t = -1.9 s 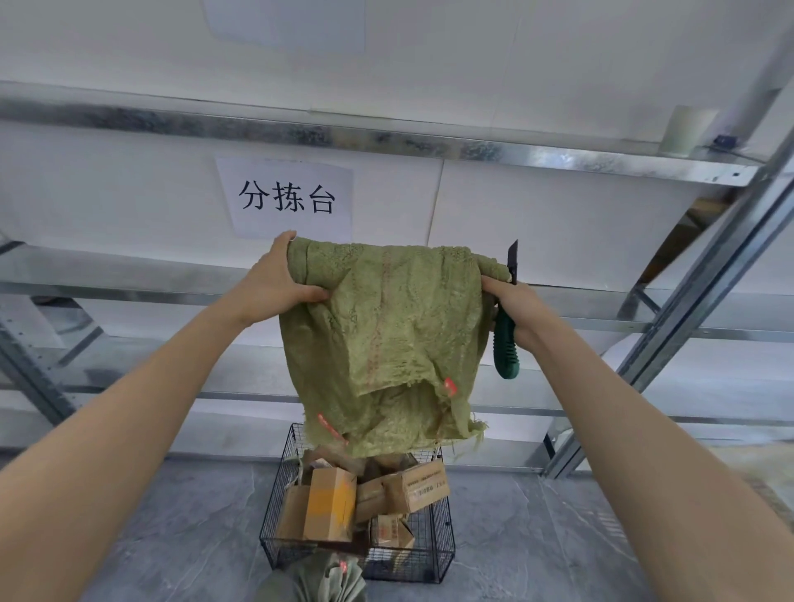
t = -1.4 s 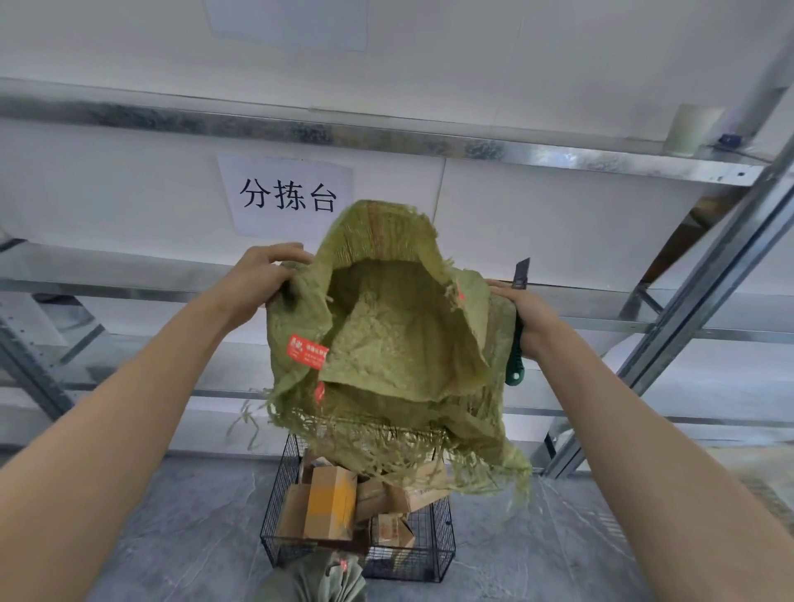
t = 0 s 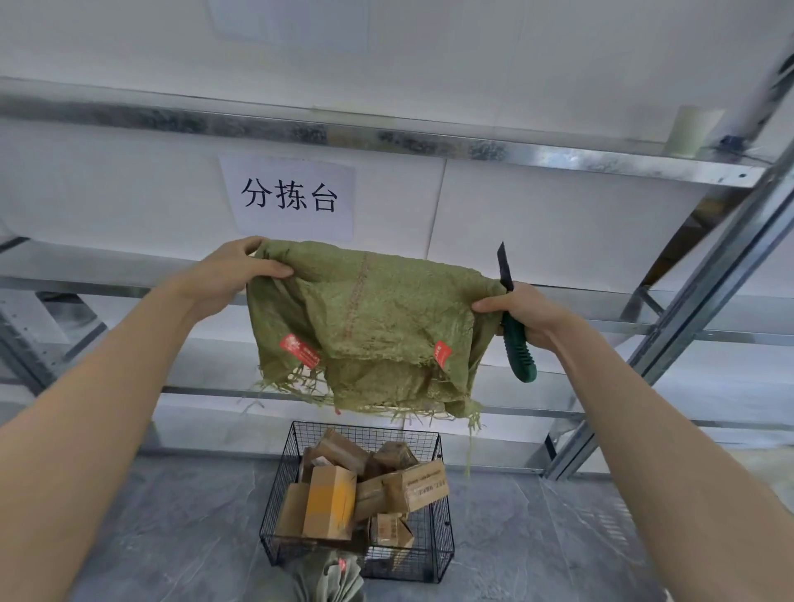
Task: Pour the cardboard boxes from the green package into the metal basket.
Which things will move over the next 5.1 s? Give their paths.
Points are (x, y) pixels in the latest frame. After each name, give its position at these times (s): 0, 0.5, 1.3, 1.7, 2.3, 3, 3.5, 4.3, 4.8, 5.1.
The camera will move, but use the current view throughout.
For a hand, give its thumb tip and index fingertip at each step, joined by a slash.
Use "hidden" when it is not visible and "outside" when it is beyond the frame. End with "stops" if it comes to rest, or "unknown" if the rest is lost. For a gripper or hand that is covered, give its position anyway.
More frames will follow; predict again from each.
green woven sack: (370, 325) (375, 320) (345, 297) (262, 350) outside outside (35, 457) (136, 544) (138, 552) (134, 551)
green utility knife: (514, 323) (511, 327) (481, 352) (411, 377) (225, 453) (118, 491) (151, 439) (199, 519) (190, 527) (189, 528)
left hand: (293, 274)/(294, 256) (276, 264)/(272, 249) (224, 334)/(245, 308) (158, 408)/(156, 401) outside outside outside outside/(77, 598) outside (82, 601)/outside
right hand: (469, 313)/(469, 304) (468, 300)/(476, 304) (452, 324)/(452, 326) (374, 351)/(383, 358) (170, 433)/(179, 437) (70, 473)/(74, 481) (128, 425)/(126, 429) (189, 509)/(192, 509) (180, 519)/(180, 515) (175, 521)/(181, 511)

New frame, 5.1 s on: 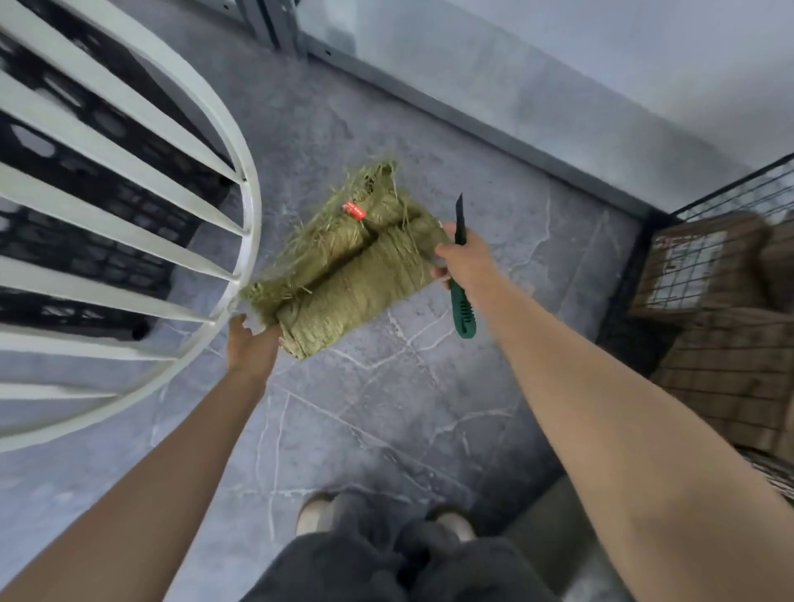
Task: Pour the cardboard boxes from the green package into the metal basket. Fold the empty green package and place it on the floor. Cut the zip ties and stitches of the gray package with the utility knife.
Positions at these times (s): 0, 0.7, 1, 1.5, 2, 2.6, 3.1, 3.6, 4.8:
green utility knife: (460, 276) outside hidden hidden hidden hidden outside outside outside
gray woven sack: (564, 546) (564, 546) (564, 546) (564, 546) (564, 546) (564, 546) (589, 527) (611, 531) (619, 524)
right hand: (439, 252)/(443, 232) outside unknown

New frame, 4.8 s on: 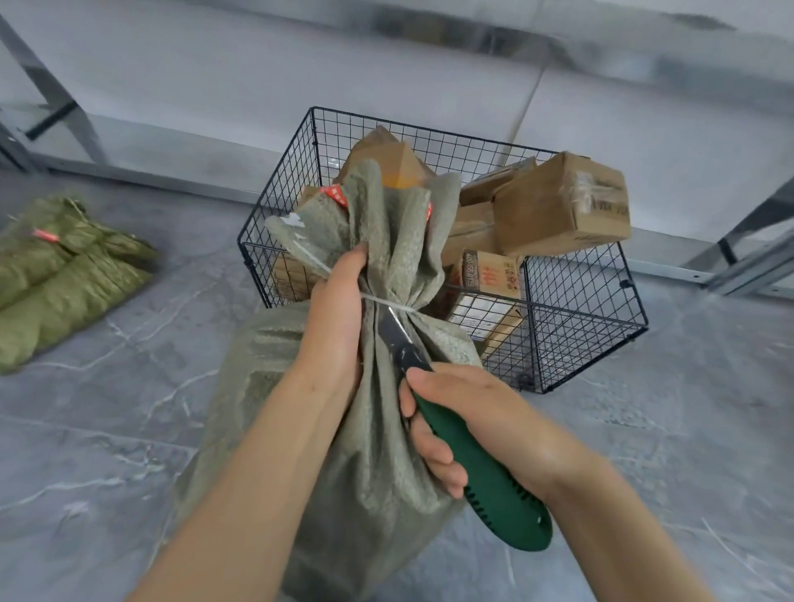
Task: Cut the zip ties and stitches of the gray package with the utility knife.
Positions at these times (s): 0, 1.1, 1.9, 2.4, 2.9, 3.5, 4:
green utility knife: (462, 441) (452, 450) (441, 443) (450, 396) (452, 389) (460, 356) (495, 354)
gray woven sack: (354, 434) (350, 436) (344, 440) (360, 434) (382, 451) (387, 458) (391, 447)
white zip tie: (387, 303) (387, 303) (387, 303) (387, 303) (387, 303) (387, 303) (428, 299)
left hand: (375, 245)/(394, 258) (391, 256)/(375, 237) (377, 263)/(374, 244) (387, 251)/(411, 264) (421, 252)/(449, 291) (365, 278)/(391, 280) (409, 223)/(413, 259)
right hand: (401, 376)/(406, 415) (392, 374)/(401, 419) (386, 366)/(388, 409) (400, 326)/(415, 361) (408, 319)/(415, 358) (443, 279)/(436, 319) (452, 295)/(462, 294)

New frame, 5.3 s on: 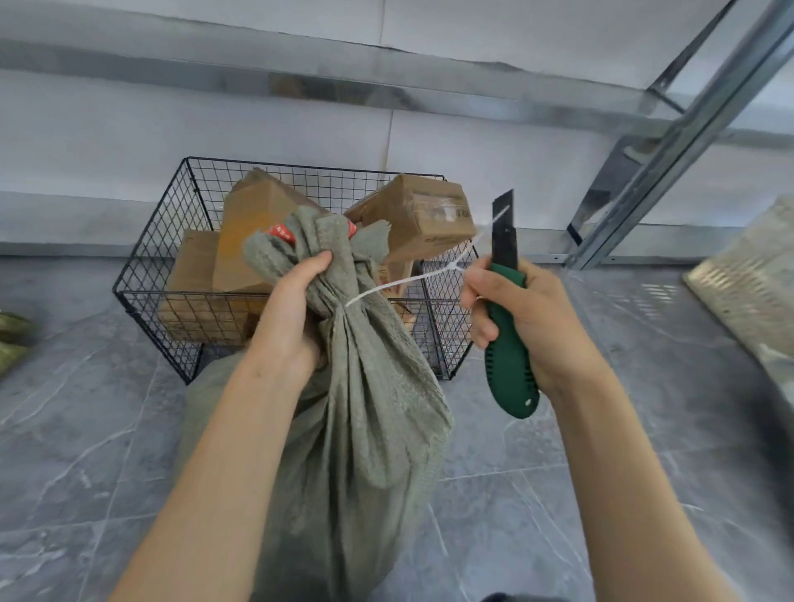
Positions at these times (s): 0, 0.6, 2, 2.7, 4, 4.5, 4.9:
green utility knife: (506, 313) (576, 412) (568, 428) (494, 331) (416, 285) (432, 299) (490, 280)
gray woven sack: (341, 434) (416, 443) (441, 425) (412, 428) (321, 404) (339, 426) (376, 423)
white zip tie: (422, 276) (555, 358) (649, 462) hidden hidden hidden hidden
left hand: (337, 251)/(351, 248) (514, 317)/(503, 307) (523, 366)/(531, 371) (441, 281)/(450, 261) (282, 169)/(243, 141) (386, 228)/(398, 238) (374, 225)/(386, 253)
right hand: (463, 273)/(469, 284) (563, 366)/(568, 374) (567, 392)/(560, 392) (468, 282)/(446, 293) (363, 267)/(381, 265) (382, 272)/(391, 266) (449, 227)/(429, 232)

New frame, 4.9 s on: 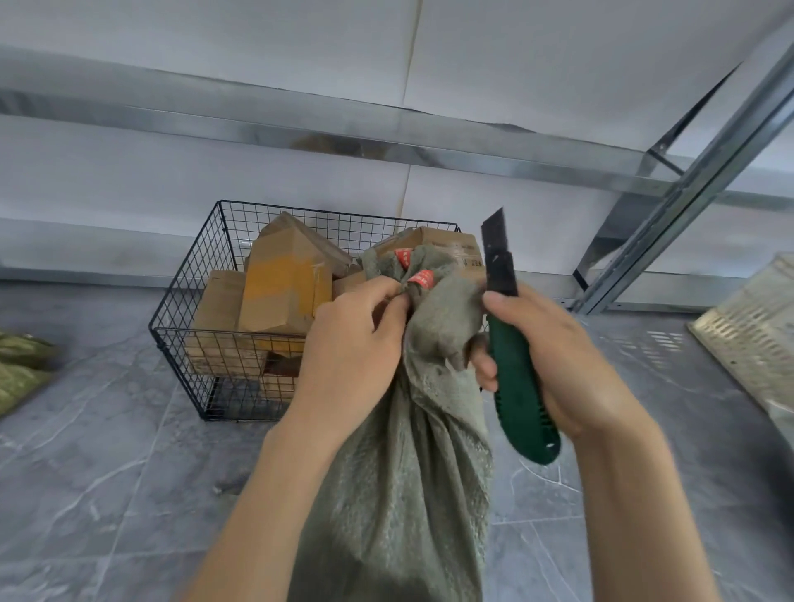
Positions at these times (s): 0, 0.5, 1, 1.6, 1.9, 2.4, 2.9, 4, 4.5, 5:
green utility knife: (511, 348) (519, 313) (535, 382) (539, 390) (535, 396) (540, 412) (543, 413) (528, 394) (475, 377) (535, 292)
gray woven sack: (403, 478) (410, 471) (406, 483) (404, 491) (410, 493) (419, 500) (429, 504) (420, 493) (407, 494) (429, 472)
left hand: (405, 291)/(415, 315) (397, 281)/(417, 298) (403, 281)/(422, 291) (395, 280)/(395, 298) (402, 287)/(402, 295) (410, 298)/(414, 304) (416, 303)/(421, 307) (446, 289)/(477, 302) (412, 299)/(441, 334) (433, 299)/(467, 284)
right hand: (474, 297)/(456, 301) (459, 253)/(438, 268) (464, 330)/(455, 337) (461, 346)/(458, 352) (451, 342)/(452, 354) (458, 348)/(466, 369) (463, 347)/(469, 370) (468, 323)/(479, 354) (452, 315)/(447, 342) (490, 256)/(477, 234)

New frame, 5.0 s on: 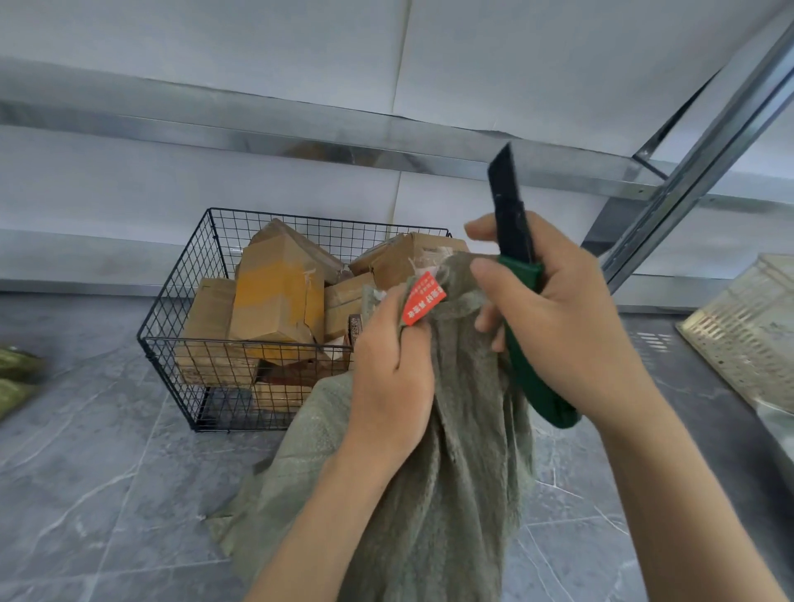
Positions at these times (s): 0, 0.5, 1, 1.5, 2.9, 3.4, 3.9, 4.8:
green utility knife: (524, 295) (569, 305) (553, 298) (538, 303) (534, 344) (491, 280) (448, 327) (496, 300)
gray woven sack: (422, 478) (442, 473) (431, 453) (419, 438) (433, 485) (434, 473) (414, 485) (410, 491)
left hand: (423, 304)/(457, 289) (451, 319)/(455, 336) (433, 322)/(437, 303) (405, 324)/(401, 326) (404, 331)/(394, 352) (384, 306)/(372, 343) (357, 304)/(345, 338) (361, 287)/(357, 295)
right hand: (479, 261)/(465, 239) (491, 285)/(517, 301) (492, 294)/(519, 293) (493, 289)/(480, 275) (454, 354)/(477, 364) (423, 258)/(434, 288) (376, 337)/(417, 346) (427, 230)/(438, 261)

